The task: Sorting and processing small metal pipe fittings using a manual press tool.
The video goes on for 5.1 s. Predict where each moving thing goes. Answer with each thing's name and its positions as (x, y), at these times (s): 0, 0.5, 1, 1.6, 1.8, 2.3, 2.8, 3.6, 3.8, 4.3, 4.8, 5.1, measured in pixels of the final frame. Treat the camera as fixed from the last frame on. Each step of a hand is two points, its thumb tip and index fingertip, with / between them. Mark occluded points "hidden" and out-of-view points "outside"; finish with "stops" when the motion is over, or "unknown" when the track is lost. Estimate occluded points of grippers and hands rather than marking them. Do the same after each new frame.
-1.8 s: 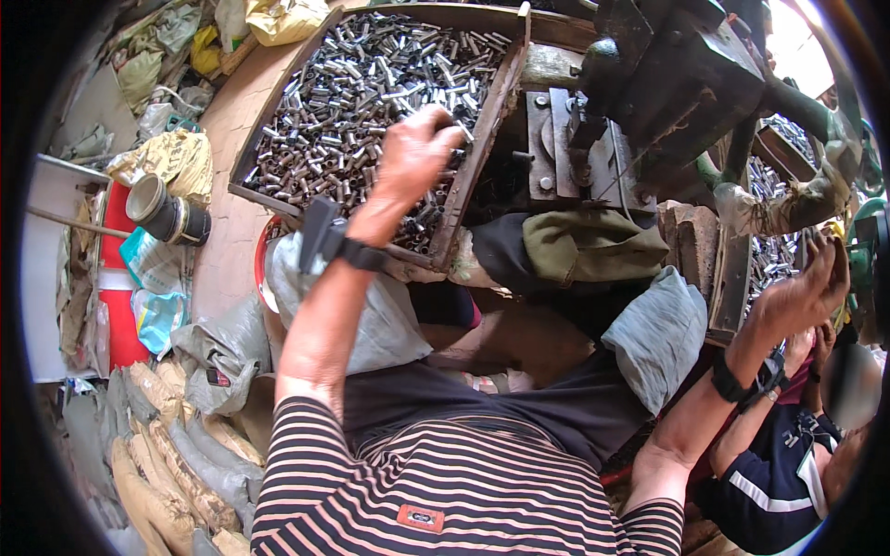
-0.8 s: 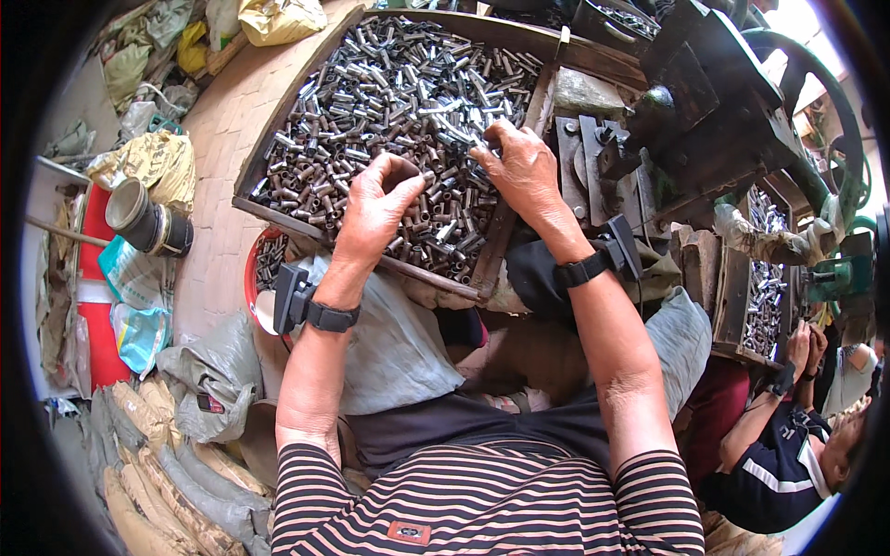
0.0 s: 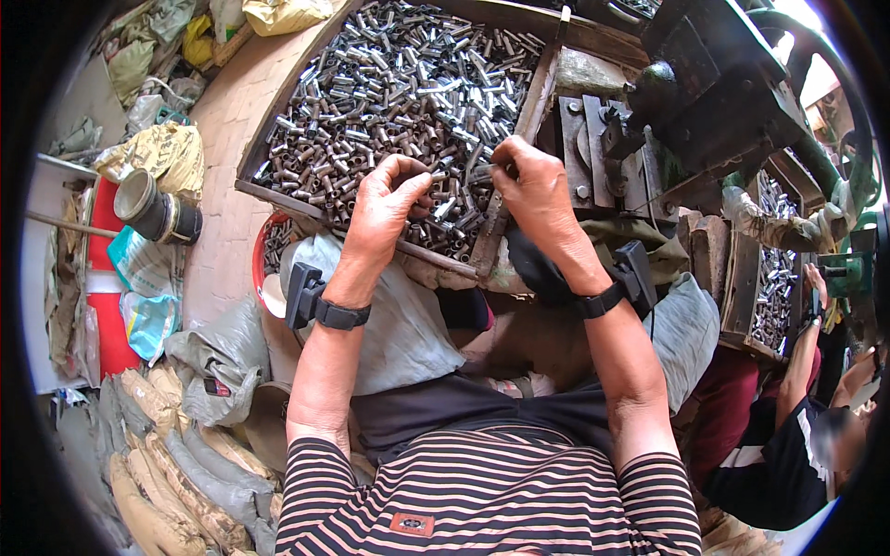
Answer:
short brown metal sleeve: (435, 177) (452, 181) (472, 201) (489, 244) (488, 244) hidden hidden hidden hidden hidden hidden hidden
small silver metal fitting: (499, 168) (482, 175) (495, 206) (501, 243) (499, 249) hidden hidden hidden hidden hidden hidden hidden
short brown metal sleeve: hidden hidden hidden hidden hidden hidden hidden (470, 205) (482, 205) (492, 210) (500, 223) (461, 217)
small silver metal fitting: hidden hidden hidden hidden hidden hidden (471, 171) (504, 209) (511, 207) (512, 215) (507, 223) (466, 225)
left hand: (427, 174)/(428, 175) (438, 178)/(441, 175) (459, 196)/(460, 194) (484, 248)/(485, 235) (475, 238)/(482, 233) (406, 180)/(407, 184) (403, 153)/(390, 146) (463, 209)/(469, 196) (465, 206)/(469, 197) (474, 197)/(474, 205) (487, 207)/(492, 207) (438, 187)/(460, 196)
right hand: (497, 168)/(502, 160) (497, 161)/(497, 168) (510, 189)/(506, 202) (511, 227)/(509, 236) (502, 231)/(500, 243) (485, 179)/(485, 166) (487, 182)/(491, 169) (523, 210)/(523, 207) (530, 208)/(530, 207) (529, 215)/(531, 211) (519, 227)/(521, 224) (500, 198)/(505, 195)

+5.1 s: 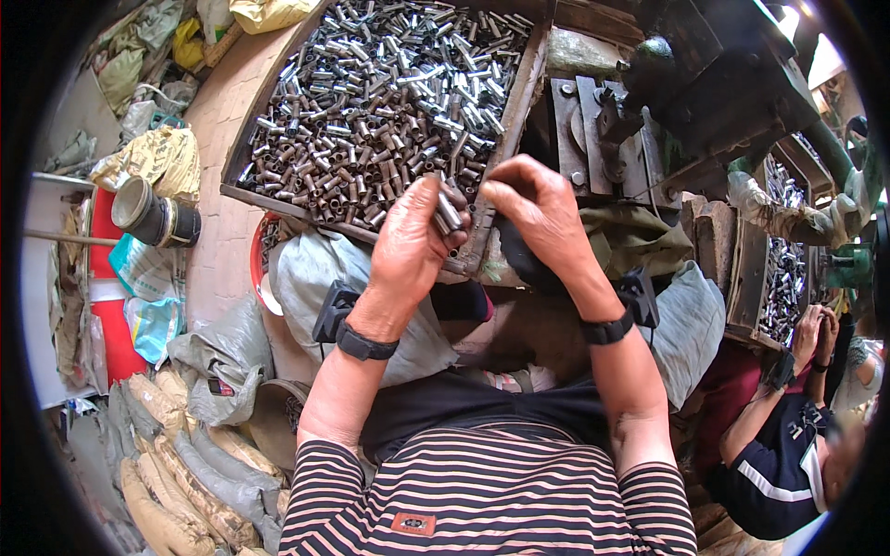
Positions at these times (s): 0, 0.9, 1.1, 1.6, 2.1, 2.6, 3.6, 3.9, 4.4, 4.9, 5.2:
short brown metal sleeve: hidden hidden (418, 156) (482, 190) (496, 206) (465, 207) hidden hidden hidden hidden hidden
small silver metal fitting: hidden (478, 150) (497, 167) (509, 195) (511, 210) (477, 211) hidden hidden hidden hidden hidden
short brown metal sleeve: hidden hidden hidden hidden hidden hidden hidden hidden (423, 135) (478, 204) (499, 210)
small silver metal fitting: hidden hidden hidden hidden hidden hidden (451, 128) (465, 146) (487, 172) (497, 216) (521, 234)
left hand: (422, 181)/(446, 189) (397, 131)/(382, 133) (407, 151)/(413, 148) (461, 188)/(471, 180) (478, 200)/(484, 192) (447, 200)/(459, 191) (393, 133)/(406, 132) (415, 128)/(408, 121) (408, 136)/(412, 133) (460, 201)/(467, 194) (483, 211)/(486, 198)
right hand: (489, 190)/(495, 186) (490, 142)/(497, 137) (515, 157)/(514, 152) (533, 195)/(531, 196) (533, 205)/(533, 204) (485, 214)/(489, 212) (460, 135)/(466, 123) (482, 150)/(486, 145) (503, 174)/(500, 176) (506, 219)/(498, 207) (530, 227)/(525, 215)

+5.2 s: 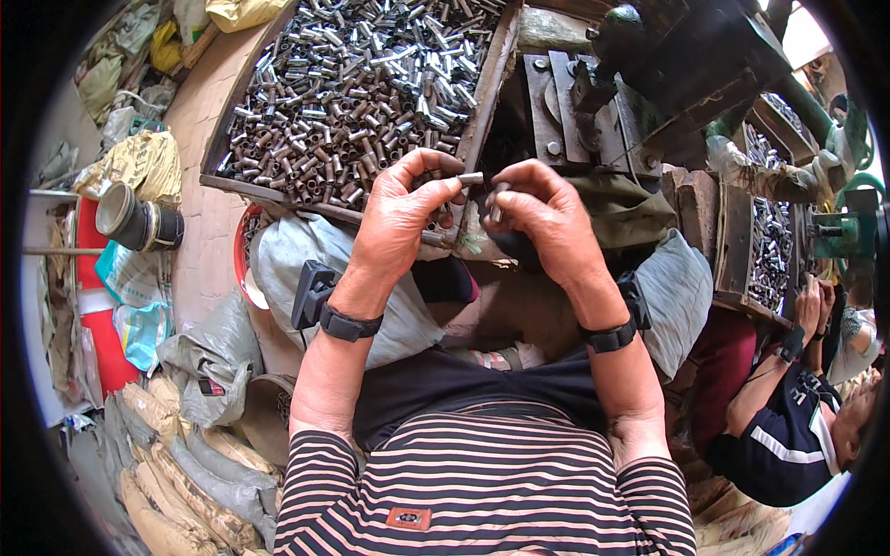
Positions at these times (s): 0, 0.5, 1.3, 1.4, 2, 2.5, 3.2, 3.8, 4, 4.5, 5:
press handwheel with cloth-wrapped handle: (812, 178) (812, 178) (812, 178) (812, 178) (812, 178) (819, 164) (848, 130) (841, 140) (850, 141) (828, 168) (848, 144)
short brown metal sleeve: (470, 179) (498, 188) (498, 202) (496, 202) (553, 181) (546, 108) (558, 85) hidden hidden hidden hidden
small silver metal fitting: (494, 202) (520, 186) (531, 192) (530, 193) (569, 183) (556, 108) (567, 86) hidden hidden hidden hidden
left hand: (454, 180)/(457, 168) (486, 194)/(488, 182) (483, 169)/(511, 172) (486, 170)/(508, 172) (538, 171)/(542, 170) (540, 102)/(537, 104) (556, 76)/(550, 81) (557, 80)/(550, 88) (545, 74)/(544, 78) (562, 76)/(551, 82) (552, 80)/(548, 80)
right hand: (502, 194)/(497, 183) (543, 179)/(544, 182) (552, 190)/(555, 191) (553, 190)/(555, 191) (599, 185)/(601, 181) (818, 193)/(799, 163) (810, 129)/(808, 135) (787, 142)/(786, 148) (803, 137)/(798, 143) (774, 147)/(774, 151) (803, 132)/(797, 139)

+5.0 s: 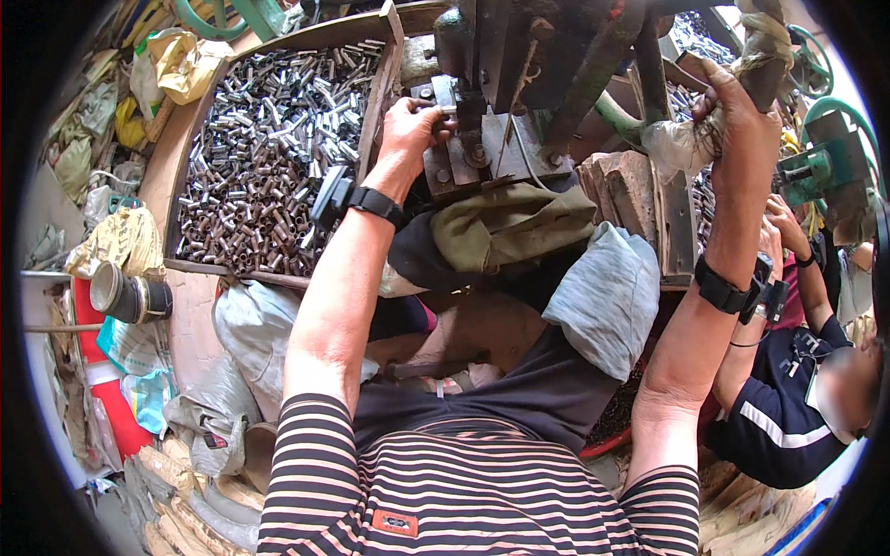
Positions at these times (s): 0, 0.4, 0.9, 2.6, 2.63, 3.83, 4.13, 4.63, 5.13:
press handwheel with cloth-wrapped handle: (762, 53) (746, 95) (763, 55) (713, 114) stops
short brown metal sleeve: hidden hidden hidden hidden hidden hidden (316, 206) (340, 227) (348, 227)
small silver metal fitting: hidden hidden hidden hidden hidden (380, 205) (374, 205) (356, 221) (362, 228)
left hand: (440, 105)/(438, 106) (452, 100)/(444, 103) (438, 104)/(439, 103) (305, 197)/(297, 191) (304, 196)/(297, 191) (317, 181)/(303, 175) (310, 209)/(316, 207) (324, 225)/(331, 222) (330, 227)/(338, 221)
right hand: (708, 67)/(705, 80) (678, 97)/(680, 103) (711, 67)/(705, 81) (410, 194)/(417, 197) (397, 197)/(404, 200) (393, 195)/(385, 192) (389, 202)/(385, 198) (370, 214)/(370, 212) (377, 236)/(375, 227)

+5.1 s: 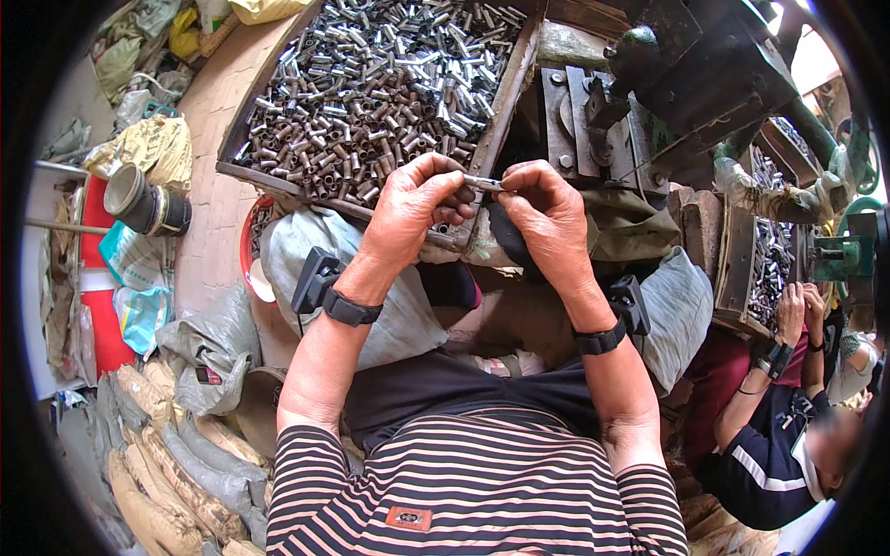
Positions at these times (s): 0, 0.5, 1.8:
short brown metal sleeve: (473, 181) (475, 202) hidden
small silver metal fitting: (491, 186) (484, 208) hidden
left hand: (453, 175)/(460, 172) (460, 191)/(477, 183) (432, 145)/(426, 131)
right hand: (504, 199)/(507, 190) (490, 212)/(494, 196) (453, 151)/(453, 134)

